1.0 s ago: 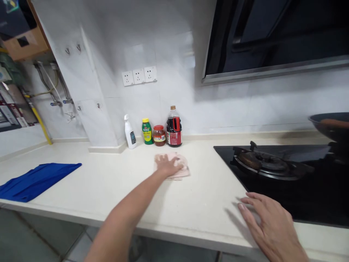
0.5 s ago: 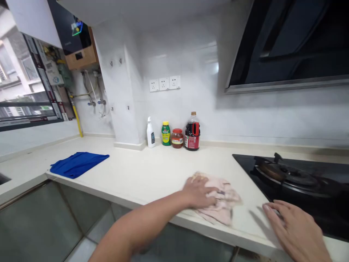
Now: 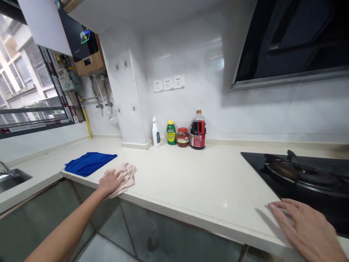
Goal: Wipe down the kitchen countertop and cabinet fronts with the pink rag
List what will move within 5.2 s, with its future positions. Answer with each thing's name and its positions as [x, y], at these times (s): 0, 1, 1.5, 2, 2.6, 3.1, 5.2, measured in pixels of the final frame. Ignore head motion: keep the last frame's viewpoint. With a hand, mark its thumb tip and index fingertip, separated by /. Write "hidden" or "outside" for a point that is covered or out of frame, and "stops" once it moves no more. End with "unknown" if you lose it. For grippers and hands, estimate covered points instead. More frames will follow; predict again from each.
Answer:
pink rag: [121, 180] [244, 224] [216, 213] [230, 174] [242, 176] [271, 234] [228, 216]
left hand: [124, 177]/[125, 171] outside/[257, 215] [165, 185]/[166, 183] [165, 188]/[165, 183] [164, 184]/[162, 181] stops
right hand: [272, 209]/[273, 208] [274, 207]/[272, 202] [196, 218]/[192, 198] [222, 165]/[221, 160] [232, 170]/[236, 164] [285, 239]/[274, 222] [227, 228]/[226, 211]

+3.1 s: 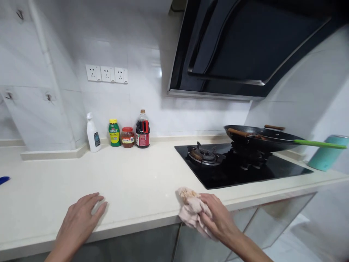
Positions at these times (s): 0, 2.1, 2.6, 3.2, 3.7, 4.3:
pink rag: [195, 210] [170, 212] [217, 202] [262, 197] [160, 215] [156, 224]
right hand: [202, 211]/[196, 200] [169, 224]/[168, 208] [222, 210]/[218, 197] [263, 205]/[258, 188] [155, 222]/[150, 210] [187, 201]/[184, 197]

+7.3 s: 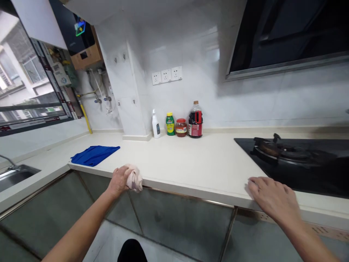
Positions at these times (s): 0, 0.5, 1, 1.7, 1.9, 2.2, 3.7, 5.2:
pink rag: [131, 178] [166, 185] [215, 193] [229, 194] [281, 203] outside outside [190, 146]
left hand: [131, 186]/[133, 171] [169, 196]/[168, 175] [223, 202]/[222, 184] [180, 171]/[179, 171] [178, 171]/[176, 173] [180, 171]/[179, 171] [180, 171]/[179, 171] [168, 188]/[168, 167]
right hand: [252, 185]/[249, 183] [247, 181]/[249, 181] [229, 198]/[231, 184] [228, 201]/[222, 190] [280, 212]/[273, 201] outside [322, 167]/[327, 165] [182, 143]/[188, 140]

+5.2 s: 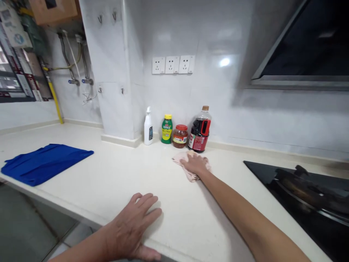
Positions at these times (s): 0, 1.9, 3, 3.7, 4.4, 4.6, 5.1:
pink rag: [191, 164] [232, 191] [115, 228] [175, 171] [111, 221] [107, 215] [106, 219]
left hand: outside/[162, 215] [115, 215]/[124, 194] [92, 199]/[101, 184] [103, 197]/[107, 188] [75, 192]/[90, 189] [84, 187]/[92, 187] [78, 210]/[87, 201]
right hand: [181, 160]/[187, 155] [224, 182]/[226, 177] [106, 236]/[102, 211] [165, 166]/[170, 161] [95, 258]/[82, 234] [75, 239]/[69, 226] [75, 238]/[65, 228]

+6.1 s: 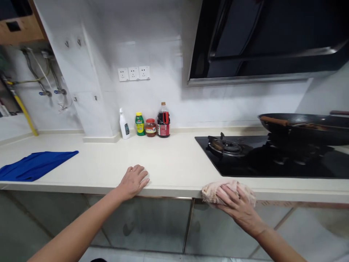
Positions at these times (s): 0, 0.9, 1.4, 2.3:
pink rag: [228, 194] hidden hidden [165, 207]

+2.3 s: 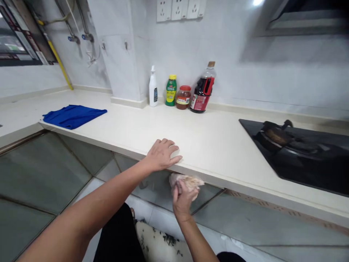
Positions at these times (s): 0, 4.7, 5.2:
pink rag: [187, 183] hidden [189, 201]
right hand: [178, 188]/[179, 181] [216, 168]/[212, 161] [219, 168]/[214, 163]

